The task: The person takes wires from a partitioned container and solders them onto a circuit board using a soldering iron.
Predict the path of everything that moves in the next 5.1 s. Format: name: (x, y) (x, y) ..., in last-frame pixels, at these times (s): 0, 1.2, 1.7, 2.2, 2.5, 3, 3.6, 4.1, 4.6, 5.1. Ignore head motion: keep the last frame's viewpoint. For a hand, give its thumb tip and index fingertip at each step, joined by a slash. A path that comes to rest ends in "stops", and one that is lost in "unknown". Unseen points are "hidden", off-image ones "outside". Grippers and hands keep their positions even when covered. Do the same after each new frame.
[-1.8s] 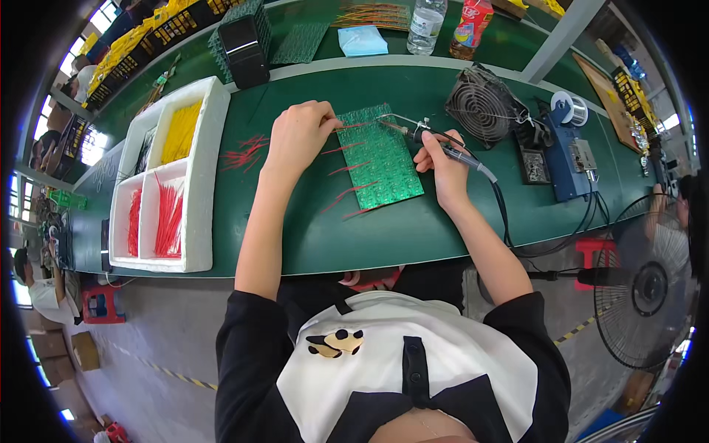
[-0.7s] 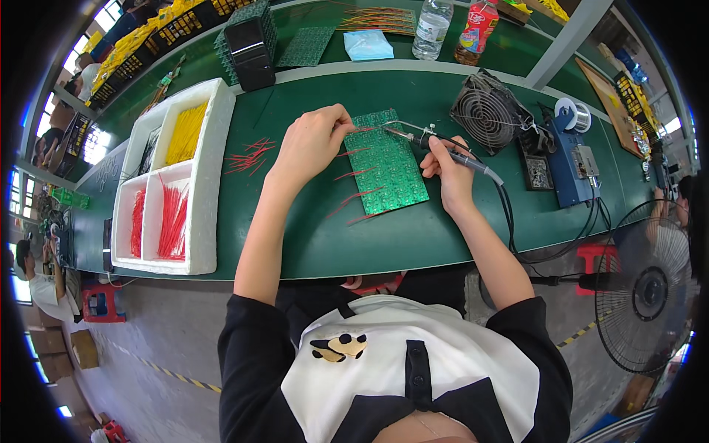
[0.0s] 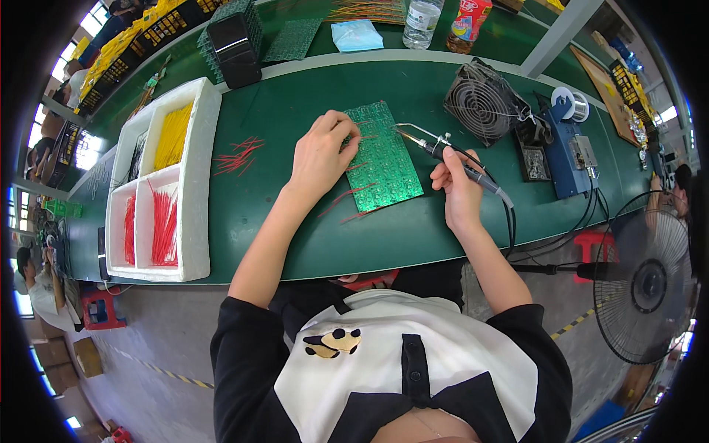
soldering iron: (459, 165) (449, 172) (450, 171) (450, 171) (453, 172) (469, 167) (470, 180) (460, 190) stops
short red wire: hidden hidden hidden hidden hidden hidden (328, 159) (375, 156) stops
right hand: (450, 149)/(451, 159) (436, 156)/(442, 164) (438, 155)/(443, 163) (438, 155)/(442, 164) (441, 155)/(444, 164) (465, 155)/(463, 164) (466, 166)/(462, 173) (452, 177)/(452, 184) (448, 179)/(450, 188) (447, 180)/(449, 188)

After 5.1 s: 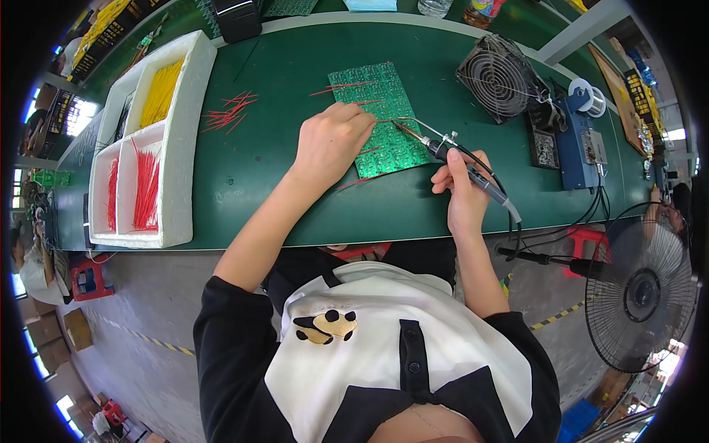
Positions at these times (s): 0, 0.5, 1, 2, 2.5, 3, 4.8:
soldering iron: (463, 167) (464, 164) (472, 167) (473, 167) (475, 180) (463, 188) (462, 188)
short red wire: hidden hidden hidden (222, 112) (345, 138) (387, 143) (387, 144)
left hand: (369, 127)/(371, 122) (367, 127)/(367, 122) (230, 116)/(224, 112) (214, 117)/(214, 106) (328, 143)/(322, 140) (373, 143)/(372, 139) (374, 146)/(374, 143)
right hand: (455, 151)/(455, 161) (460, 151)/(458, 159) (469, 154)/(467, 161) (472, 155)/(469, 162) (474, 168)/(472, 173) (461, 177)/(462, 185) (459, 177)/(460, 187)

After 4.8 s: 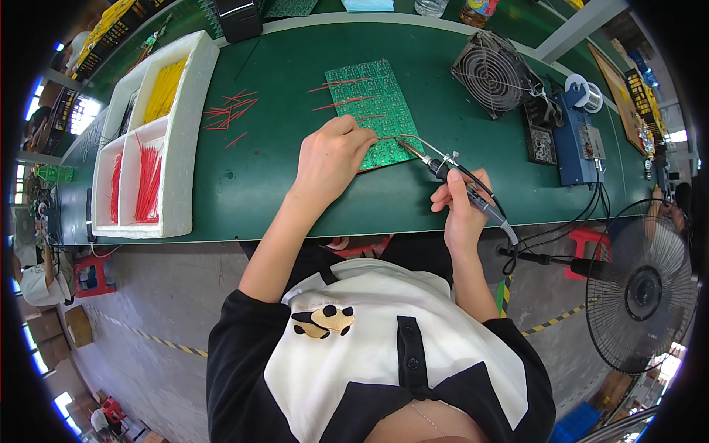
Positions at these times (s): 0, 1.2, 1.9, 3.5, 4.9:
soldering iron: (458, 183) (478, 207) (465, 212) (459, 215) (484, 209)
short red wire: hidden (365, 181) (385, 159) (390, 165) (390, 164)
left hand: (371, 142)/(371, 139) (356, 179)/(364, 172) (380, 160)/(375, 160) (381, 167)/(381, 163) (383, 170)/(380, 163)
right hand: (454, 171)/(456, 182) (479, 198)/(479, 202) (463, 203)/(467, 209) (459, 206)/(460, 214) (490, 202)/(487, 210)

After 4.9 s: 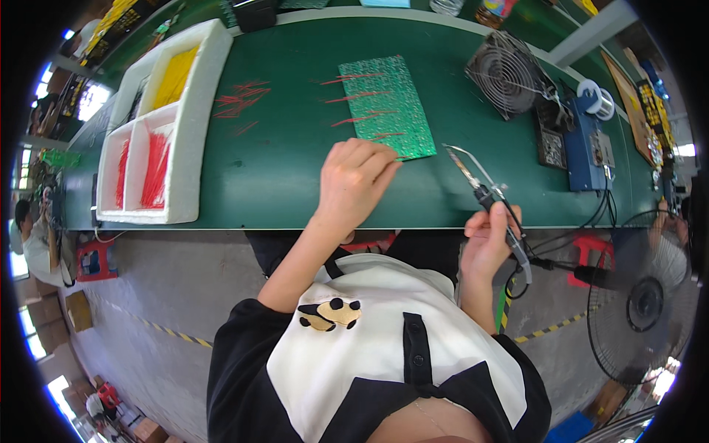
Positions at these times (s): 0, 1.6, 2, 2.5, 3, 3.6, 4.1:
soldering iron: (494, 210) (501, 166) stops
short red wire: (402, 159) (390, 168) stops
small bunch of red wires: hidden (256, 68) (244, 107) (253, 126) (256, 117) (265, 86) (266, 84)
left hand: (395, 166)/(393, 158) (251, 78)/(252, 68) (242, 115)/(244, 110) (246, 134)/(247, 129) (249, 119)/(246, 119) (254, 90)/(257, 87) (254, 90)/(253, 87)
right hand: (501, 204)/(497, 212) (503, 159)/(499, 165) stops

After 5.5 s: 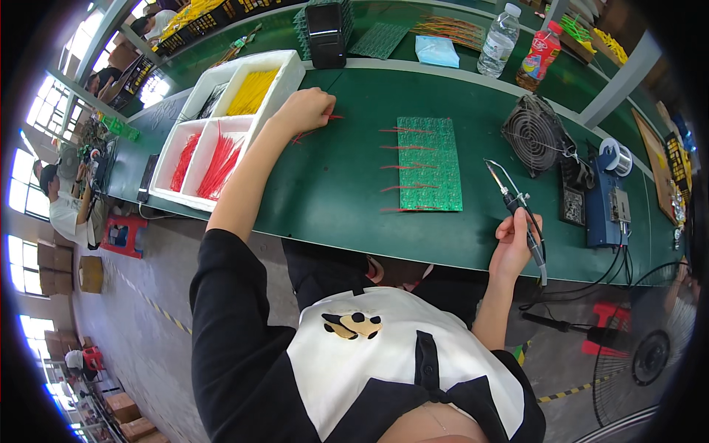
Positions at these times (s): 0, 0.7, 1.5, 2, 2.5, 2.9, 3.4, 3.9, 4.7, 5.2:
soldering iron: (520, 215) (520, 215) (522, 215) (520, 214) (519, 215) (521, 215) (519, 171) (509, 172) (503, 172) (502, 171)
small bunch of red wires: (335, 116) (336, 115) (329, 134) (321, 113) (324, 95) (335, 133) (422, 112) (437, 124) stops
left hand: (324, 117)/(324, 112) (327, 116)/(327, 111) (328, 141)/(327, 137) (313, 113)/(314, 111) (320, 100)/(317, 103) (334, 138)/(333, 136) (414, 113)/(413, 111) (429, 125)/(429, 121) stops
right hand: (522, 210)/(520, 216) (523, 209)/(520, 216) (523, 210)/(522, 215) (523, 210)/(521, 217) (522, 209)/(520, 215) (523, 208)/(520, 216) (515, 158)/(509, 163) (502, 158)/(502, 167) (494, 158)/(496, 165) (493, 158)/(495, 167)

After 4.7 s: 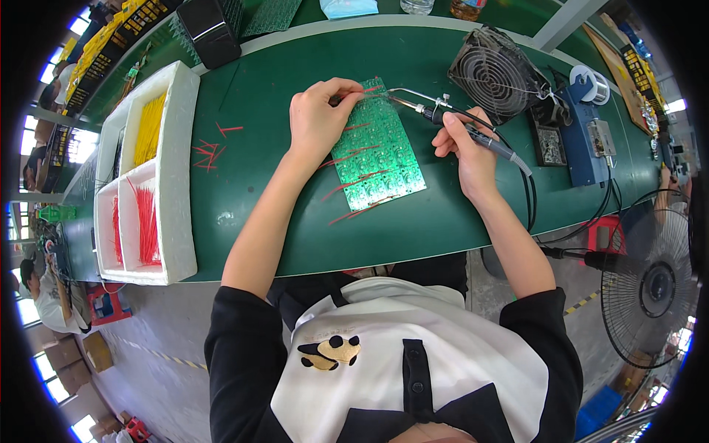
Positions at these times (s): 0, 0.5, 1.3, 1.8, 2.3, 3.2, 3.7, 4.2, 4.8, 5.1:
soldering iron: (463, 128) (462, 128) (465, 127) (476, 133) (479, 151) (465, 162) (465, 163) (467, 161) (483, 176) (477, 174)
small bunch of red wires: (367, 91) (367, 92) (369, 93) (368, 94) (366, 101) (378, 117) (379, 117) (379, 117) (366, 107) (382, 130)
left hand: (358, 95)/(357, 89) (358, 96)/(358, 90) (355, 97)/(356, 90) (354, 97)/(355, 91) (358, 106)/(354, 103) (365, 121)/(365, 117) (368, 121)/(365, 119) (367, 120)/(365, 116) (352, 114)/(355, 109) (376, 134)/(373, 132)
right hand: (449, 115)/(453, 121) (447, 115)/(452, 123) (450, 115)/(454, 123) (465, 120)/(468, 128) (471, 136)/(470, 146) (454, 149)/(459, 157) (453, 149)/(458, 157) (457, 147)/(460, 156) (479, 165)/(478, 173) (474, 162)/(472, 170)

